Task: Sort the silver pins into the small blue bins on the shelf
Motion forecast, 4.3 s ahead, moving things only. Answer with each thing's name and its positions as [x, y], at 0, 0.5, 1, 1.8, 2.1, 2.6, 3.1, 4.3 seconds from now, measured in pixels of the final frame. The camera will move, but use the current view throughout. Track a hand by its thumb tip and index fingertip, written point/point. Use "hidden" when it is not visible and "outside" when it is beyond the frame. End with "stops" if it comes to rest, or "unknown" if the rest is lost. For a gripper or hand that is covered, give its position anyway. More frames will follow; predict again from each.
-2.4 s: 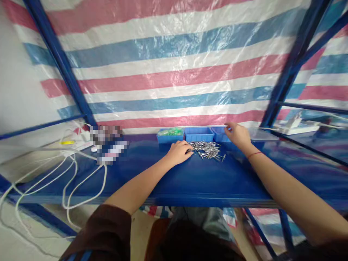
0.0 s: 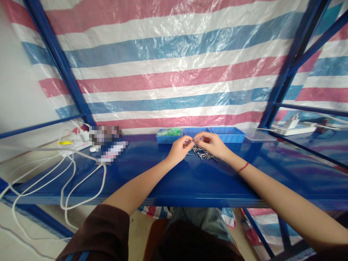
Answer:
left hand: [194, 144]/[193, 142] [194, 142]/[192, 137] [192, 154]/[191, 155] [193, 143]/[194, 146] [195, 145]/[196, 146] [194, 144]/[193, 139] [191, 152]/[190, 150] [194, 143]/[193, 143]
right hand: [195, 141]/[194, 141] [197, 139]/[195, 141] [224, 128]/[221, 134] [195, 143]/[194, 144] [196, 142]/[194, 142] [200, 139]/[201, 142] [221, 131]/[221, 133] [194, 141]/[192, 142]

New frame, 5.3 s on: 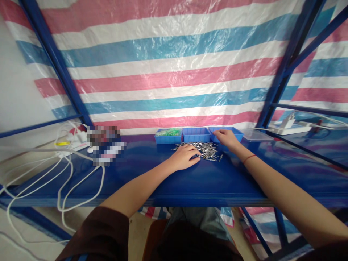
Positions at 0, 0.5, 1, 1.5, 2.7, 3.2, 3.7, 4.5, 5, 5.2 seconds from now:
silver pin: hidden hidden [194, 146] [195, 141] [194, 134] [212, 131] hidden hidden hidden hidden
left hand: [200, 159]/[203, 156] [196, 155]/[197, 153] [193, 146]/[195, 150] [195, 144]/[197, 147] [192, 143]/[190, 141] [198, 158]/[200, 158] [195, 157]/[196, 158] [191, 144]/[192, 144] [194, 146]/[193, 146] [192, 144]/[190, 143]

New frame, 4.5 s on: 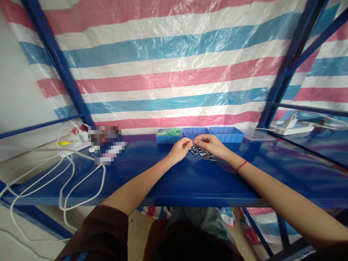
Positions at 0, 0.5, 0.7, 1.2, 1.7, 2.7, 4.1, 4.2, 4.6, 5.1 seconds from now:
silver pin: [193, 142] [194, 143] [193, 141] [209, 129] [212, 132] hidden hidden hidden hidden hidden
left hand: [192, 144]/[193, 144] [194, 145]/[194, 146] [193, 144]/[191, 143] [197, 152]/[196, 148] [197, 155]/[196, 156] [190, 143]/[192, 145] [195, 154]/[193, 150] [195, 154]/[192, 152] [187, 148]/[187, 151] [189, 142]/[191, 145]
right hand: [194, 142]/[195, 144] [194, 142]/[195, 143] [195, 143]/[194, 143] [209, 132]/[210, 136] [211, 132]/[212, 135] [196, 140]/[196, 141] [220, 128]/[219, 131] [221, 129]/[220, 131] [203, 140]/[203, 144] [196, 141]/[196, 142]

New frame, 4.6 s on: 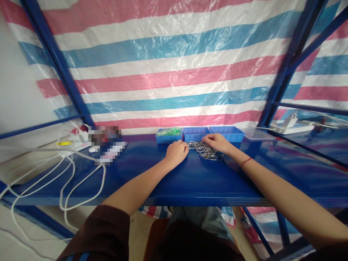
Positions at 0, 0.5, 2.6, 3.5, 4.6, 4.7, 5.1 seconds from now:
silver pin: hidden hidden hidden [194, 137] [193, 140] [193, 140] [209, 129]
left hand: [187, 148]/[187, 150] [189, 142]/[191, 145] [198, 156]/[200, 155] [191, 141]/[193, 139] [192, 142]/[193, 140] [193, 142]/[192, 141] [191, 151]/[192, 146]
right hand: [202, 140]/[203, 144] [196, 141]/[196, 142] [208, 129]/[206, 138] [198, 137]/[199, 140] [195, 141]/[194, 141] [195, 142]/[194, 143] [208, 129]/[213, 135]

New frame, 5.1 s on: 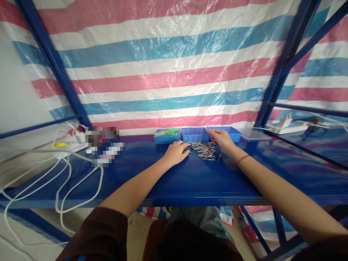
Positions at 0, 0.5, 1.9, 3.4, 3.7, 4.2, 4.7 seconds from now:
left hand: [189, 151]/[190, 146] [188, 148]/[189, 150] [191, 143]/[189, 142] [187, 145]/[187, 147] [190, 145]/[190, 146] [191, 145]/[191, 146] [190, 141]/[190, 140]
right hand: [206, 130]/[211, 136] [203, 135]/[204, 139] [194, 143]/[192, 144] stops

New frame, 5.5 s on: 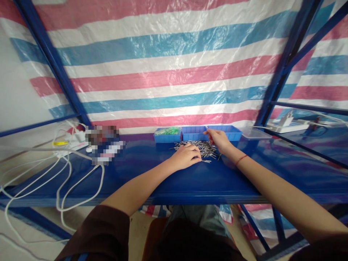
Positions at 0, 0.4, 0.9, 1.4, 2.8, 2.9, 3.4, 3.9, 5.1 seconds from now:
silver pin: hidden hidden hidden [192, 141] [205, 126] [213, 123] hidden hidden hidden
silver pin: hidden hidden hidden hidden hidden [176, 157] [178, 156] [190, 141] [192, 138]
left hand: [201, 159]/[201, 160] [199, 158]/[198, 158] [194, 154]/[191, 155] [191, 143]/[192, 140] [190, 144]/[191, 139] [186, 144]/[186, 145] [179, 157]/[176, 158] [190, 142]/[189, 144] [193, 142]/[191, 137]
right hand: [207, 130]/[205, 134] [198, 135]/[197, 141] [196, 138]/[196, 145] [193, 145]/[192, 147] [203, 128]/[202, 127] [213, 126]/[212, 123] [210, 133]/[209, 130] [191, 143]/[190, 143] [193, 142]/[192, 144]

